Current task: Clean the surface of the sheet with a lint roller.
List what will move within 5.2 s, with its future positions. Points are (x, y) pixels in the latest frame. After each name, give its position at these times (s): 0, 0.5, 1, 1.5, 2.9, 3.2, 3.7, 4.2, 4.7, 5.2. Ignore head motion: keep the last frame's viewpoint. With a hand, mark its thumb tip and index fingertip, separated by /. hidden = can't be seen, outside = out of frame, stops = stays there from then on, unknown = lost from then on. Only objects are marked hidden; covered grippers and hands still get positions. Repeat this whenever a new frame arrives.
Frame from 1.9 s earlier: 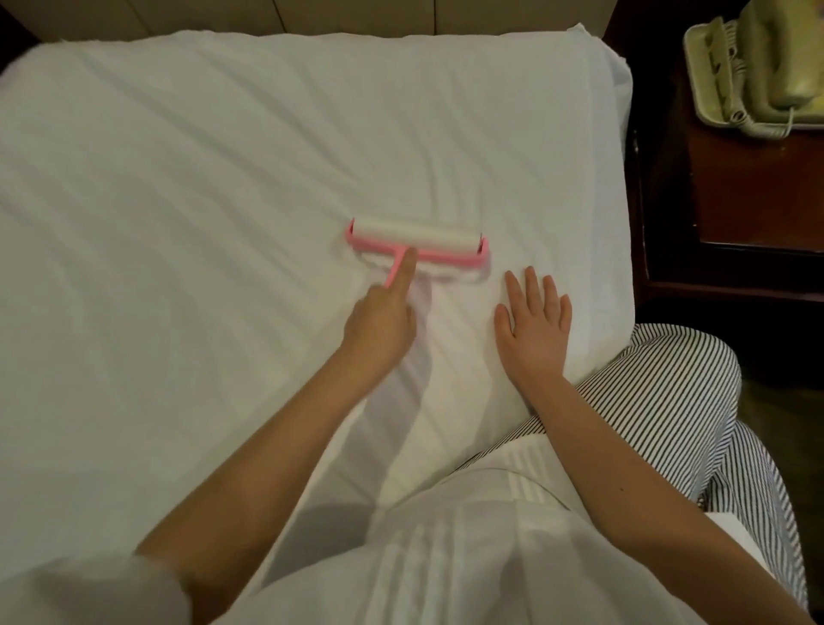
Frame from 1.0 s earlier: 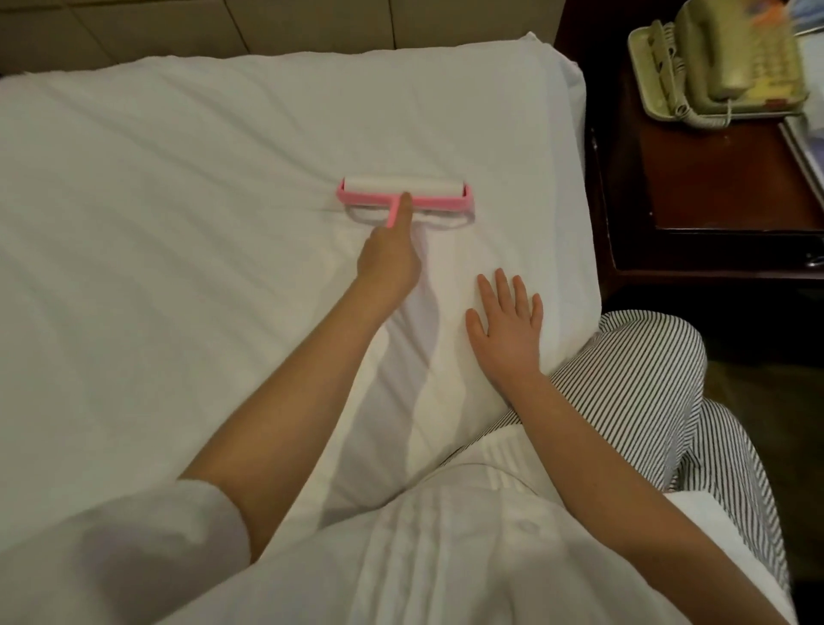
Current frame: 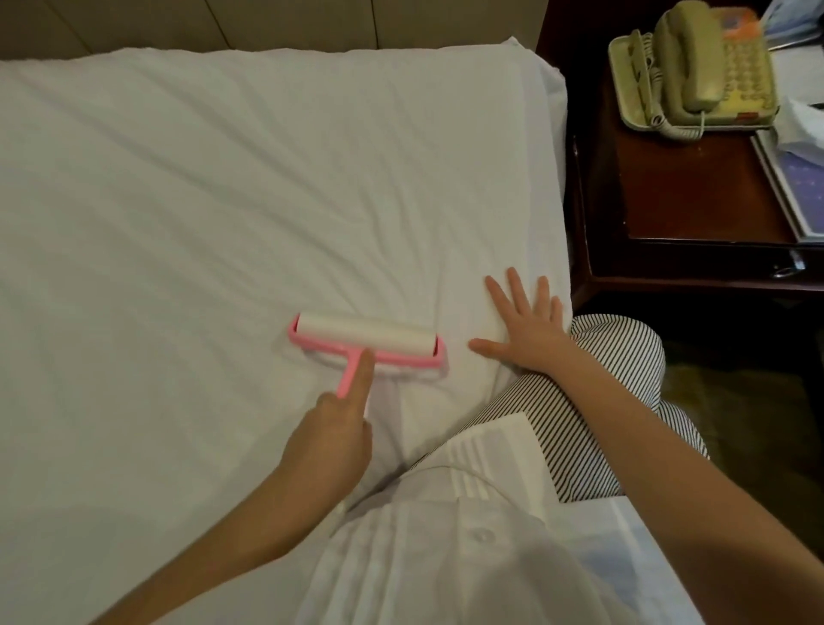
pink-handled lint roller: (366, 343) (380, 350) (410, 222) (418, 261) (463, 297) (449, 477) (433, 493) (455, 426) (491, 357) (581, 361)
left hand: (357, 406)/(361, 331) (366, 425)/(368, 348) (402, 277)/(411, 219) (407, 333)/(403, 264) (457, 374)/(458, 300) (437, 575)/(442, 489) (409, 588)/(439, 505) (432, 500)/(451, 431) (477, 417)/(501, 344) (560, 405)/(588, 356)
right hand: (468, 341)/(488, 276) (472, 360)/(507, 274) (474, 357)/(488, 286) (492, 354)/(506, 288) (574, 438)/(598, 460) (582, 442)/(584, 466) (590, 450)/(580, 459) (483, 499)/(552, 452) (549, 490)/(593, 463) (591, 494)/(586, 509)

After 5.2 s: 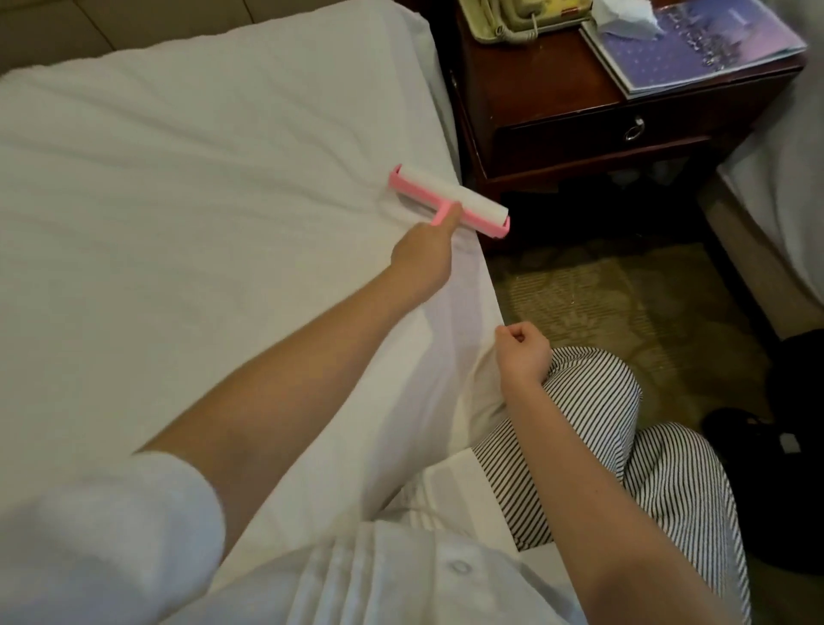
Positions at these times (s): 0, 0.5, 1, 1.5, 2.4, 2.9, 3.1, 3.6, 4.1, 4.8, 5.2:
pink-handled lint roller: (449, 201) (432, 240) (304, 375) (326, 321) (319, 347) (325, 348) (326, 325) (331, 362) (334, 224) (252, 238) (245, 412)
left hand: (442, 240)/(457, 200) (410, 297)/(433, 242) (290, 447)/(277, 381) (323, 400)/(309, 333) (314, 414)/(307, 341) (327, 424)/(313, 351) (329, 382)/(314, 318) (327, 463)/(316, 376) (337, 268)/(325, 214) (260, 298)/(245, 245) (250, 486)/(228, 412)
right hand: (502, 328)/(499, 339) (508, 334)/(508, 323) (417, 350)/(421, 320) (423, 356)/(443, 315) (419, 359)/(425, 324) (426, 356)/(428, 322) (426, 353)/(427, 321) (430, 356)/(432, 322) (439, 356)/(446, 324) (364, 397)/(361, 348) (362, 392)/(363, 351)

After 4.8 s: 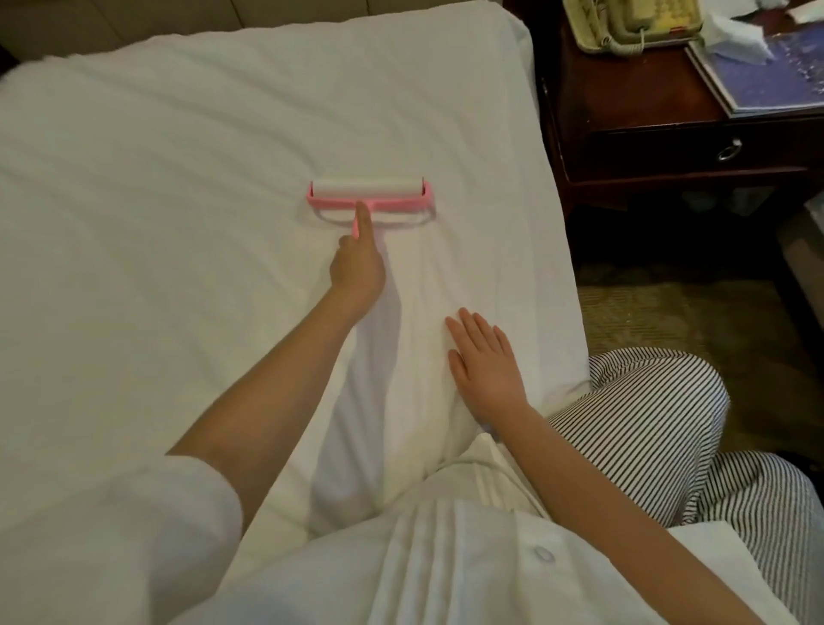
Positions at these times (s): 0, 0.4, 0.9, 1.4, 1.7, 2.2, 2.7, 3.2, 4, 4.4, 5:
pink-handled lint roller: (369, 195) (351, 343) (371, 248) (380, 197) (370, 358) (386, 246) (389, 230) (327, 241) (343, 156) (348, 182) (355, 161)
left hand: (366, 251)/(361, 201) (347, 410)/(338, 340) (371, 318)/(361, 256) (386, 257)/(376, 199) (362, 445)/(355, 360) (389, 315)/(378, 247) (392, 290)/(381, 228) (321, 295)/(315, 247) (334, 201)/(329, 157) (346, 242)/(338, 192) (358, 217)/(350, 170)
right hand: (456, 350)/(449, 312) (453, 347)/(448, 316) (458, 352)/(451, 316) (462, 349)/(457, 314) (462, 350)/(454, 315) (469, 352)/(464, 318) (465, 349)/(462, 313) (431, 279)/(433, 248) (429, 286)/(433, 252) (429, 286)/(432, 252) (444, 332)/(443, 307)

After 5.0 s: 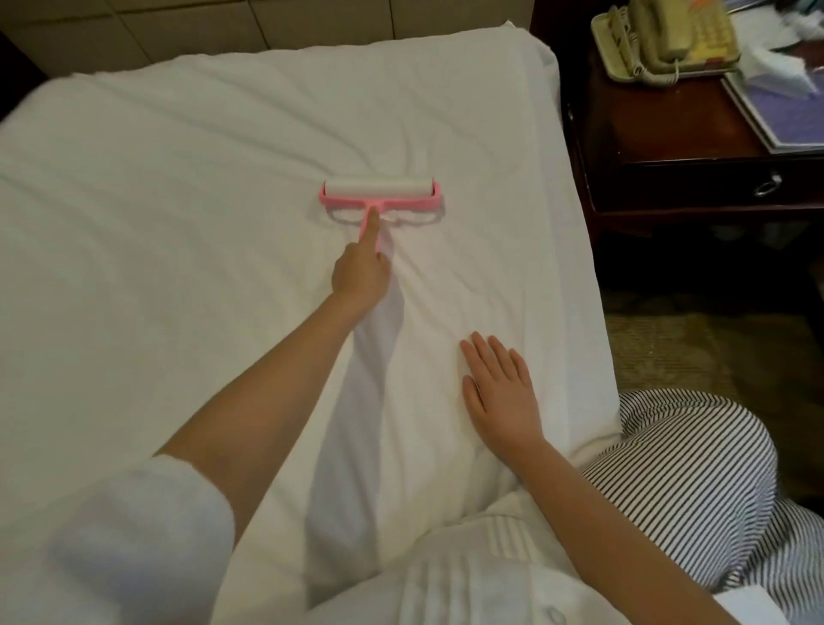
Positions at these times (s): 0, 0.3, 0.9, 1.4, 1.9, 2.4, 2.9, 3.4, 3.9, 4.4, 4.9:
pink-handled lint roller: (380, 195) (359, 381) (385, 275) (392, 325) (415, 419) (421, 250) (476, 328) (515, 369) (528, 265) (510, 356) (470, 364)
left hand: (380, 251)/(374, 203) (358, 490)/(350, 413) (390, 341)/(376, 284) (388, 393)/(371, 330) (423, 514)/(402, 444) (428, 303)/(417, 249) (471, 398)/(466, 331) (532, 460)/(521, 384) (525, 323)/(526, 264) (494, 428)/(505, 351) (446, 442)/(443, 366)
right hand: (468, 377)/(465, 347) (474, 379)/(467, 339) (495, 392)/(491, 354) (501, 397)/(495, 359) (509, 397)/(507, 357) (535, 407)/(534, 363) (599, 391)/(608, 378) (614, 379)/(615, 385) (627, 383)/(616, 378) (585, 387)/(594, 347) (517, 403)/(539, 350)

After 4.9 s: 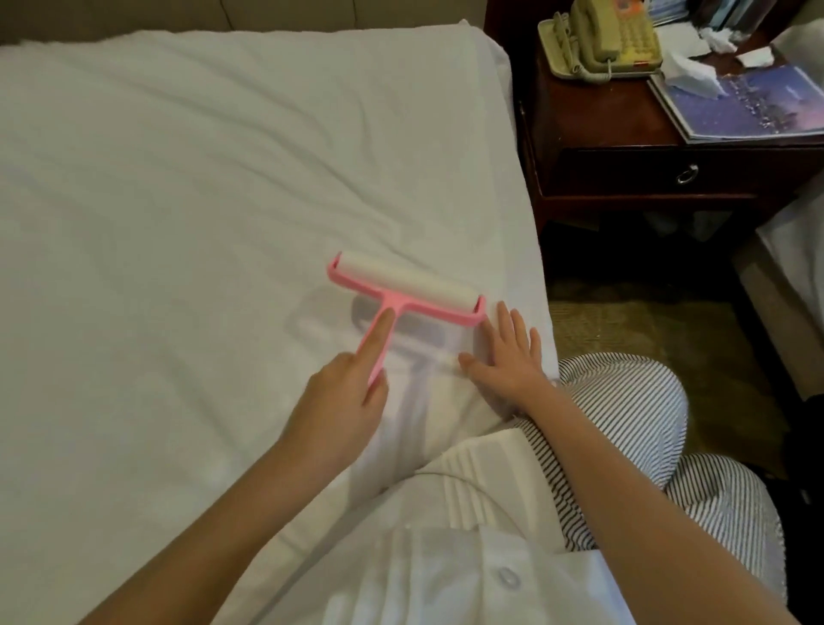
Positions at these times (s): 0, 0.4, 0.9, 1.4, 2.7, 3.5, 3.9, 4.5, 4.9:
pink-handled lint roller: (406, 289) (270, 310) (280, 385) (295, 232) (317, 220) (326, 214) (322, 289) (325, 359) (332, 223)
left hand: (383, 364)/(380, 288) (270, 382)/(254, 315) (290, 484)/(250, 410) (314, 295)/(293, 240) (329, 294)/(313, 233) (339, 283)/(336, 221) (296, 408)/(308, 392) (311, 502)/(351, 398) (336, 286)/(352, 238)
right hand: (460, 351)/(481, 304) (393, 363)/(389, 314) (409, 357)/(408, 314) (413, 361)/(409, 321) (420, 351)/(406, 321) (422, 344)/(407, 326) (420, 343)/(405, 327) (422, 343)/(407, 329) (425, 348)/(409, 324)

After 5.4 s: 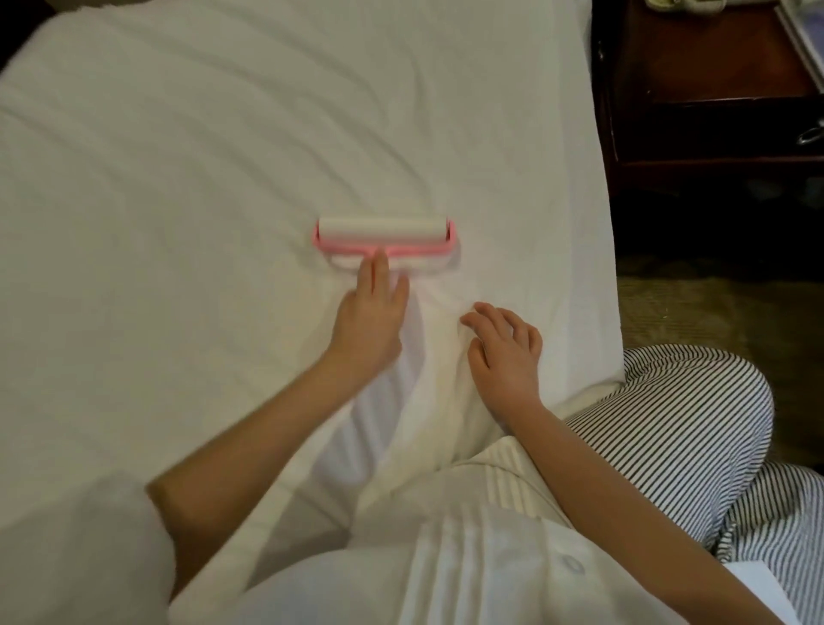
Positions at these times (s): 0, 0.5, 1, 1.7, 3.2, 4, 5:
pink-handled lint roller: (384, 237) (384, 357) (376, 202) (330, 128) (320, 228) (332, 163) (336, 74)
left hand: (365, 354)/(381, 305) (363, 491)/(380, 444) (356, 272)/(374, 216) (317, 142)/(319, 127) (297, 247)/(312, 221) (322, 194)/(323, 155) (333, 107)/(329, 77)
right hand: (479, 340)/(461, 323) (480, 339)/(462, 321) (453, 291)/(446, 273) (397, 277)/(415, 231) (403, 254)/(415, 222) (411, 231)/(432, 188) (369, 198)/(410, 145)

